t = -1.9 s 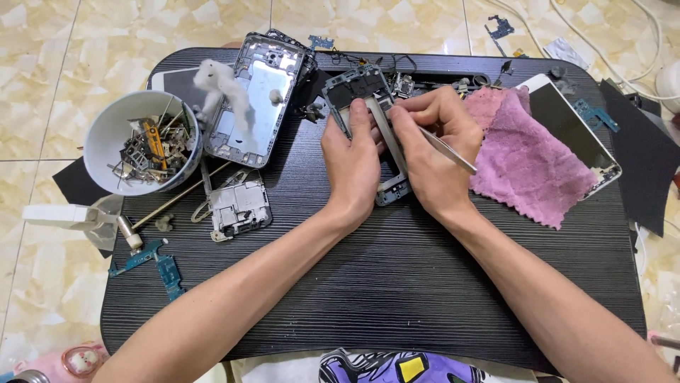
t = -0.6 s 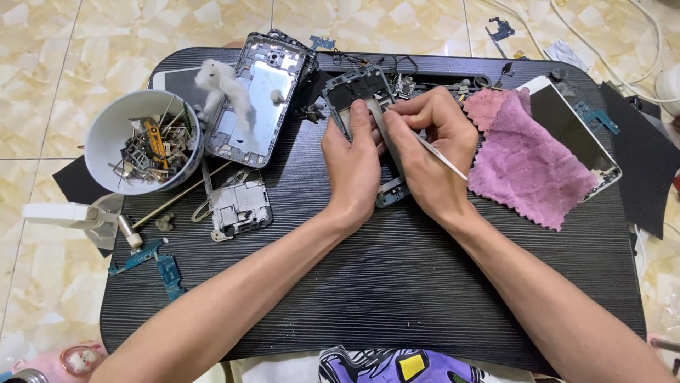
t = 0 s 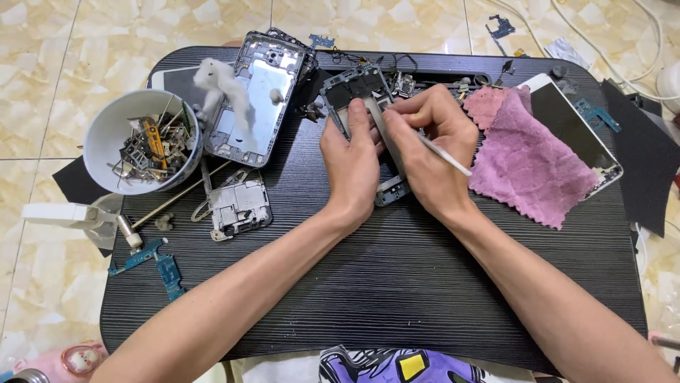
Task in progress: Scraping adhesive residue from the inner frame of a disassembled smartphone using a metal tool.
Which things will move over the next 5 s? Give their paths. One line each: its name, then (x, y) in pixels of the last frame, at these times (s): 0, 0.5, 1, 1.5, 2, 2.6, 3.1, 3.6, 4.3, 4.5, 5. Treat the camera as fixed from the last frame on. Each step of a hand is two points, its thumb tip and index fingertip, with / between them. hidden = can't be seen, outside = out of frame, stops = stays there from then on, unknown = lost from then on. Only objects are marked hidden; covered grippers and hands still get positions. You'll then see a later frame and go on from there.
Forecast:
metal tweezers: (433, 147) (448, 141) (438, 141) (446, 139) (439, 140) (444, 138) (442, 139) (444, 138) (442, 138) (444, 139) (432, 143)
right hand: (389, 112)/(405, 130) (405, 102)/(417, 122) (393, 107)/(408, 123) (401, 104)/(414, 120) (389, 108)/(404, 122) (398, 104)/(409, 119) (400, 104)/(411, 120) (395, 104)/(410, 119) (398, 103)/(409, 119) (396, 105)/(408, 121) (386, 109)/(401, 124)

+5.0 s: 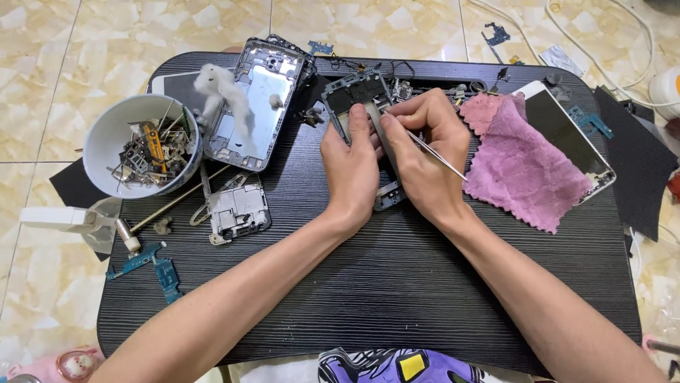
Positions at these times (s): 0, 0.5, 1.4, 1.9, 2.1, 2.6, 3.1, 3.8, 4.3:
right hand: (385, 115)/(399, 130) (387, 115)/(399, 128) (395, 109)/(410, 113) (391, 116)/(413, 113) (393, 114)/(409, 124) (390, 115)/(405, 130) (400, 110)/(412, 128) (389, 114)/(404, 132) (398, 110)/(411, 128)

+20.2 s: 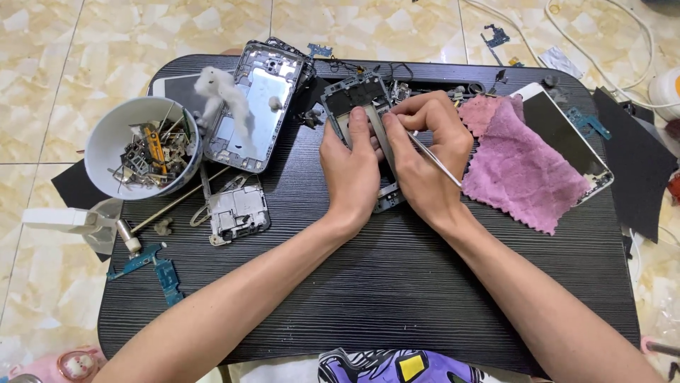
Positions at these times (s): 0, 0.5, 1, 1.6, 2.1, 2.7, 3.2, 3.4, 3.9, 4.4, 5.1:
gray smartphone inner frame: (368, 141) (365, 144) (368, 142) (369, 143) (379, 153) (355, 145) (363, 151) (366, 149) (378, 150) (372, 140) (368, 142)
metal tweezers: (428, 153) (420, 155) (433, 150) (434, 149) (449, 143) (425, 171) (392, 191) stops
small black piece: hidden hidden hidden hidden hidden hidden hidden hidden (429, 172) (429, 170) (422, 117)
left hand: (358, 108)/(365, 109) (354, 111)/(362, 114) (357, 108)/(366, 110) (357, 106)/(366, 109) (378, 110)/(387, 119) (344, 109)/(348, 114) (355, 117)/(319, 103) (360, 115)/(323, 104) (375, 112)/(347, 94) (362, 102)/(323, 91) (361, 109)/(324, 94)
right hand: (391, 111)/(400, 130) (380, 117)/(391, 132) (389, 111)/(398, 128) (386, 116)/(395, 130) (414, 116)/(434, 107) (415, 147)/(400, 143) (465, 126)/(461, 119) (479, 186)/(462, 178) (440, 171)/(441, 170) (420, 175)/(424, 174) (433, 110)/(430, 113)

